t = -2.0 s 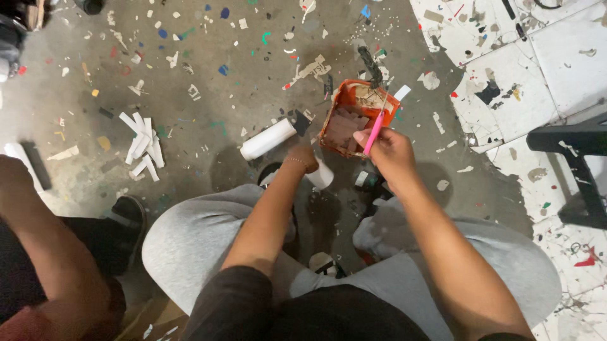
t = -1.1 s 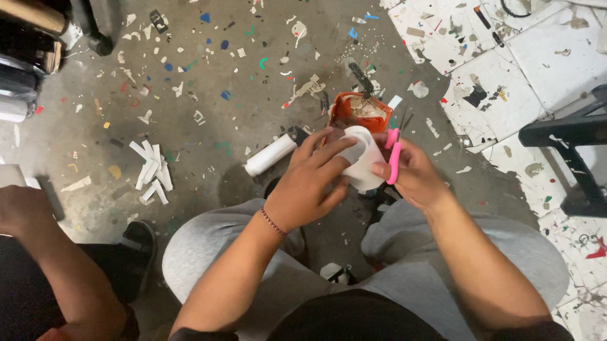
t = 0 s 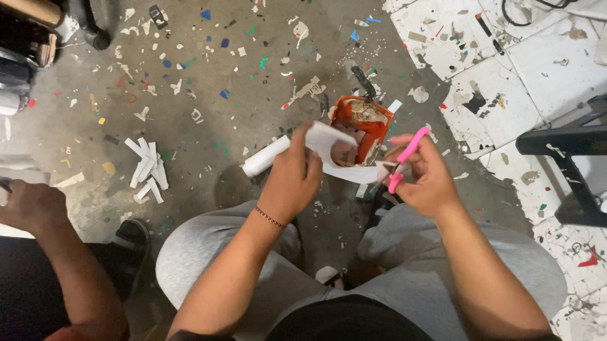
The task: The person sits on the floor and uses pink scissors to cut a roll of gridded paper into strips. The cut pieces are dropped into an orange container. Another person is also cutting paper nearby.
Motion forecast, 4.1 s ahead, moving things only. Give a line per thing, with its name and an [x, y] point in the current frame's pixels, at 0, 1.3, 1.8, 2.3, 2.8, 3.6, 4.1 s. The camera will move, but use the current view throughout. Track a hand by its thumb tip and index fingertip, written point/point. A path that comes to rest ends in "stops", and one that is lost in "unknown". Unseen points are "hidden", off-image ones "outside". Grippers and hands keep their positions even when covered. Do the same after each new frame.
pink scissors: [400, 163] [363, 182] [372, 172] [374, 176] [360, 190] [385, 175] [393, 181]
curled sheet of gridded paper: [340, 156] [322, 166] [308, 162] [307, 164] [299, 166] [299, 160] [324, 165]
left hand: [318, 160]/[310, 134] [280, 123]/[309, 117] [241, 119]/[278, 108] [251, 119]/[306, 109] [252, 115]/[283, 108] [213, 126]/[216, 126] [276, 128]/[299, 114]
right hand: [387, 181]/[393, 142] [349, 203]/[360, 176] [356, 185]/[367, 161] [358, 195]/[369, 167] [361, 198]/[363, 181] [362, 179]/[385, 167] [366, 174]/[386, 165]

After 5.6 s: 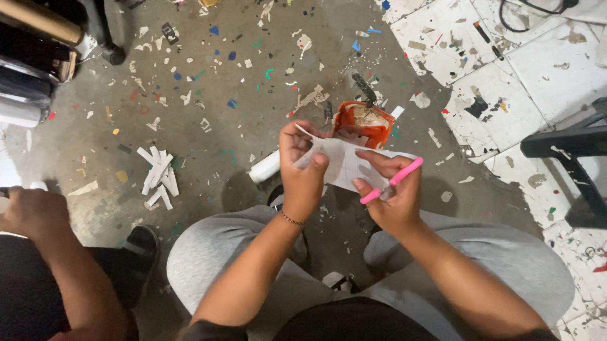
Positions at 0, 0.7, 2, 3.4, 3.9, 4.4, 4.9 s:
pink scissors: [389, 186] [408, 158] [460, 139] [475, 163] [506, 154] [414, 178] [363, 191]
curled sheet of gridded paper: [347, 163] [314, 152] [346, 148] [397, 109] [416, 155] [376, 165] [389, 180]
left hand: [322, 151]/[312, 128] [221, 115]/[240, 122] [268, 146]/[274, 131] [298, 140]/[305, 136] [339, 167]/[349, 169] [342, 158]/[353, 161] [342, 174]/[341, 171]
right hand: [354, 183]/[384, 163] [381, 167]/[400, 151] [425, 151]/[446, 131] [446, 173]/[455, 122] [463, 141]/[487, 119] [375, 194]/[417, 158] [361, 207]/[367, 162]

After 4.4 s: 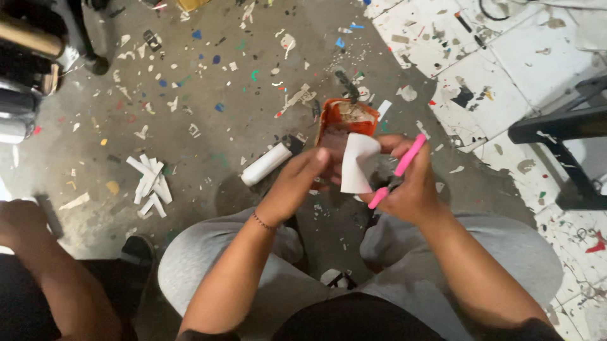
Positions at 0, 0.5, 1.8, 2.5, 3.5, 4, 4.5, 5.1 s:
pink scissors: [396, 173] [348, 189] [446, 132] [415, 158] [410, 161] [464, 116] [492, 115] [485, 113]
curled sheet of gridded paper: [358, 163] [374, 176] [355, 168] [364, 159] [384, 138] [364, 154] [367, 129] [363, 135]
left hand: [325, 158]/[337, 160] [328, 173]/[326, 171] [337, 198]/[333, 165] [347, 202]/[345, 163] [334, 187]/[324, 153] [310, 183]/[315, 139] [309, 165]/[271, 107] [293, 163]/[293, 141]
right hand: [360, 192]/[398, 154] [348, 205]/[350, 161] [409, 143]/[432, 129] [375, 172]/[386, 128] [381, 155]/[405, 132] [430, 121]/[453, 113] [449, 122]/[482, 110] [445, 122]/[475, 108]

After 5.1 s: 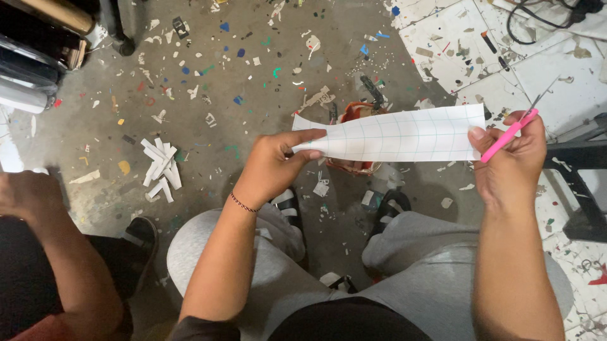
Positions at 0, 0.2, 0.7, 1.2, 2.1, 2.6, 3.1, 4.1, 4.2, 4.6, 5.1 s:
pink scissors: [517, 128] [512, 133] [500, 127] [453, 138] [388, 162] [389, 161] stops
curled sheet of gridded paper: [391, 135] [387, 130] [379, 133] [318, 116] [312, 107] [313, 111] [314, 115] [318, 120] [318, 119] [319, 125] [319, 124]
left hand: [319, 154]/[322, 131] [313, 151]/[313, 125] [307, 141]/[297, 101] [267, 118]/[267, 112] [251, 116]/[250, 101] [254, 117]/[254, 104] [254, 118]/[255, 105] [255, 120]/[256, 104] [256, 121]/[257, 104] [259, 123]/[259, 106] [266, 126]/[260, 115]
right hand: [474, 132]/[507, 122] [465, 136]/[504, 126] [468, 131]/[480, 126] [417, 154]/[436, 116] [380, 182]/[376, 194] [383, 178]/[375, 194] [382, 177]/[376, 194] stops

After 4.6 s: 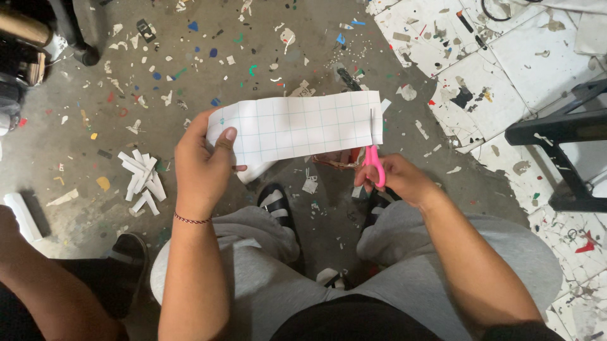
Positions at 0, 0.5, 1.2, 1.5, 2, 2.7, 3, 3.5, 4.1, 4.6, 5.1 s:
pink scissors: [374, 152] [374, 151] [379, 150] [379, 151] [373, 156] [366, 156] [368, 154] [360, 150] [363, 151] [388, 137] [377, 146]
curled sheet of gridded paper: [295, 126] [295, 125] [298, 129] [300, 128] [299, 135] [299, 136] [298, 137] [291, 134] [282, 135] [273, 147] [302, 148]
small cut paper strip: hidden hidden hidden hidden hidden hidden hidden hidden [356, 124] [358, 144] [361, 163]
left hand: [232, 130]/[230, 112] [239, 133]/[232, 121] [243, 134]/[243, 125] [244, 135]/[244, 126] [249, 136]/[251, 129] [255, 136]/[254, 127] [255, 136]/[256, 129] [252, 131]/[250, 123] [239, 131]/[237, 121] [239, 139]/[241, 124] [260, 150]/[272, 128]
right hand: [366, 170]/[361, 185] [366, 174]/[365, 186] [376, 165]/[365, 182] [372, 169]/[367, 183] [366, 167]/[361, 182] [360, 164]/[359, 176] [363, 157]/[361, 175] [356, 163]/[357, 177] [362, 151]/[357, 169] [381, 151]/[368, 145] [356, 156]/[375, 145]

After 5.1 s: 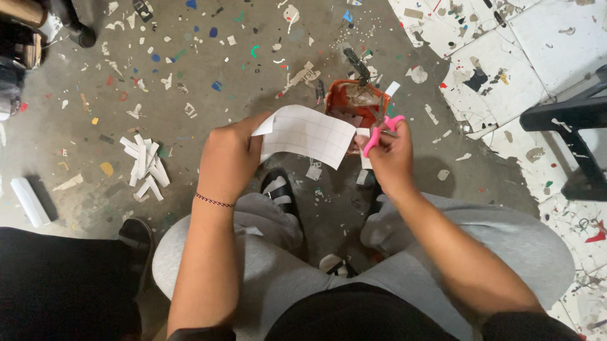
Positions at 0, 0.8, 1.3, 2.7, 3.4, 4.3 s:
pink scissors: [381, 129] [385, 115] [387, 128] [354, 160] [370, 144] [368, 145]
curled sheet of gridded paper: [302, 133] [251, 119] [318, 112] [293, 96] [304, 106] [303, 109]
small cut paper strip: [364, 147] [363, 128] hidden hidden hidden hidden
left hand: [258, 135]/[270, 111] [209, 119]/[207, 107] [270, 135]/[276, 109] [241, 122]/[247, 97] [251, 125]/[251, 106] [247, 123]/[248, 106]
right hand: [359, 139]/[379, 128] [375, 128]/[389, 112] [359, 140]/[379, 123] [341, 180]/[355, 187] [358, 158]/[359, 173] [360, 160]/[359, 176]

